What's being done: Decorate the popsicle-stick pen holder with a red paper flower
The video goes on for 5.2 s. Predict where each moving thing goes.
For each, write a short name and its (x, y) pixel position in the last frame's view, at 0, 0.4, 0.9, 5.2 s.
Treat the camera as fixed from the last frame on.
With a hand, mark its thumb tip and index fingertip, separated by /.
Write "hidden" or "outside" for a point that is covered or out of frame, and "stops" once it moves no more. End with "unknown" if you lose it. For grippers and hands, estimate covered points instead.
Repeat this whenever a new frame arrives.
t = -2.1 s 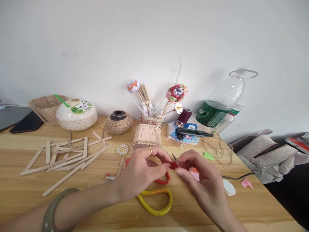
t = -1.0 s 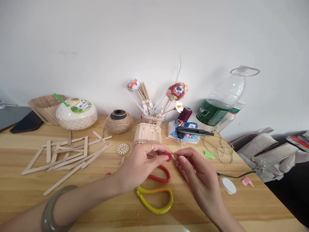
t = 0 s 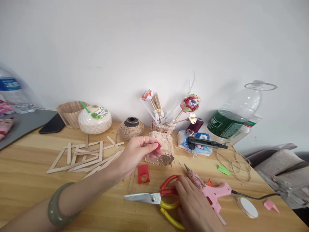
small red paper circle: (158, 146) (156, 145) (165, 154) (153, 139)
scissors with red and yellow handles: (160, 199) (199, 173) (191, 148) (170, 164)
left hand: (161, 144)/(162, 147) (159, 144)/(157, 144) (168, 156)/(167, 153) (159, 139)/(154, 141)
right hand: (186, 206)/(172, 197) (180, 175)/(185, 175) (168, 152)/(176, 152) (168, 185)/(171, 185)

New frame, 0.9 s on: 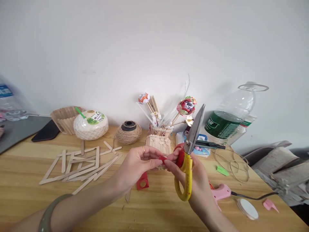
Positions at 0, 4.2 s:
small red paper circle: (163, 159) (150, 145)
scissors with red and yellow handles: (187, 153) (168, 170)
left hand: (165, 161)/(165, 158) (155, 144)/(150, 147)
right hand: (165, 158)/(173, 156) (167, 192)/(169, 190)

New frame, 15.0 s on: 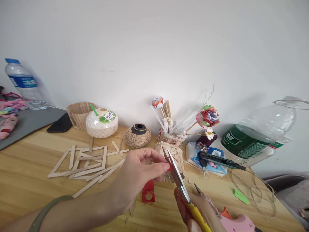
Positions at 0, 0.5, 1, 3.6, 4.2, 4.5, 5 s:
small red paper circle: (169, 167) (168, 164) (172, 169) (181, 157) (179, 162) (179, 163) (178, 165)
popsicle-stick pen holder: (171, 159) (171, 159) (171, 159) (176, 161) (172, 168) (172, 170) (172, 171)
left hand: (173, 164)/(167, 165) (171, 160)/(167, 162) (172, 167)/(169, 168) (170, 179)/(179, 144) (167, 187)/(176, 151) (166, 189)/(179, 165) (162, 189)/(176, 167)

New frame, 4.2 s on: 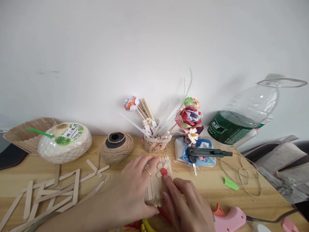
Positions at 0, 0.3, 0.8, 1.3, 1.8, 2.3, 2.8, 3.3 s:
left hand: (153, 208)/(160, 159) (152, 210)/(165, 176) (148, 209)/(161, 179) (148, 207)/(164, 176) (148, 207)/(164, 176) (147, 206)/(164, 175) (148, 206)/(163, 179) (147, 204)/(164, 179)
right hand: (167, 192)/(164, 176) (170, 193)/(164, 179) (173, 196)/(165, 178) (179, 191)/(170, 176) (179, 191)/(167, 173) (178, 193)/(168, 175) (176, 193)/(166, 174) (179, 191)/(170, 175)

